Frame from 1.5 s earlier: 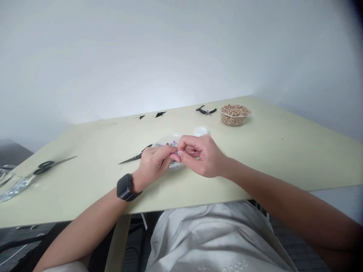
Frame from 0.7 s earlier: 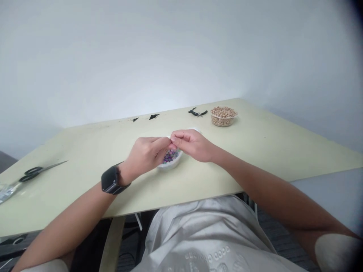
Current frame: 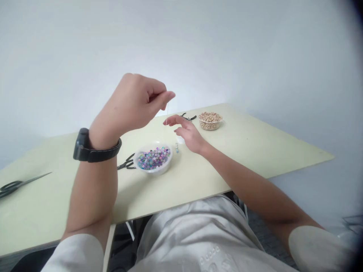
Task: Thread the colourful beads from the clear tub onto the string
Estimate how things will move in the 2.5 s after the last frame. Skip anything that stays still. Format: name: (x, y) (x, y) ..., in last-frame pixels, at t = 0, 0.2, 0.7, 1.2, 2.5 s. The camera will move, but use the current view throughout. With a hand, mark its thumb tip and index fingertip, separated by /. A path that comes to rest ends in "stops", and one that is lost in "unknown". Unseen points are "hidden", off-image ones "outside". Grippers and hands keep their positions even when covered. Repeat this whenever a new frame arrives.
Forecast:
thin clear string with threaded beads: (168, 115) (168, 118) (165, 112) (167, 111) (177, 144)
left hand: (170, 96)/(157, 114) (172, 89)/(159, 109) (154, 54)/(149, 91) (154, 71)/(150, 92) (166, 144)/(161, 151)
right hand: (177, 131)/(167, 126) (171, 133)/(164, 128) (164, 129)/(163, 142) (170, 123)/(168, 133) (170, 122)/(173, 129)

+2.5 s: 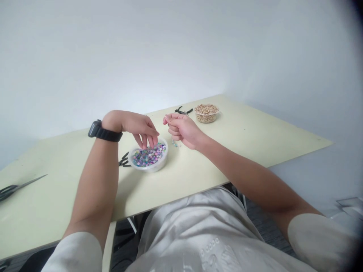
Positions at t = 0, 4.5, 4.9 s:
thin clear string with threaded beads: (172, 139) (180, 145) (181, 145)

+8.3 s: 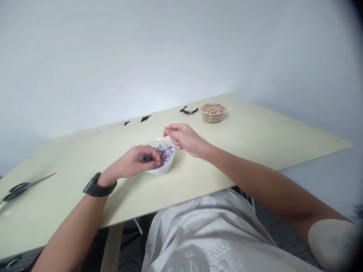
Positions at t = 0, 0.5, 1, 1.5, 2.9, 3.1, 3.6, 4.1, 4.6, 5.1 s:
thin clear string with threaded beads: (164, 131) (164, 134) (158, 143) (158, 140) stops
left hand: (161, 163)/(160, 163) (154, 147)/(153, 146) (155, 147)/(152, 144) stops
right hand: (163, 128)/(166, 136) (162, 129)/(165, 138) (158, 141)/(162, 147) (160, 138)/(164, 145) stops

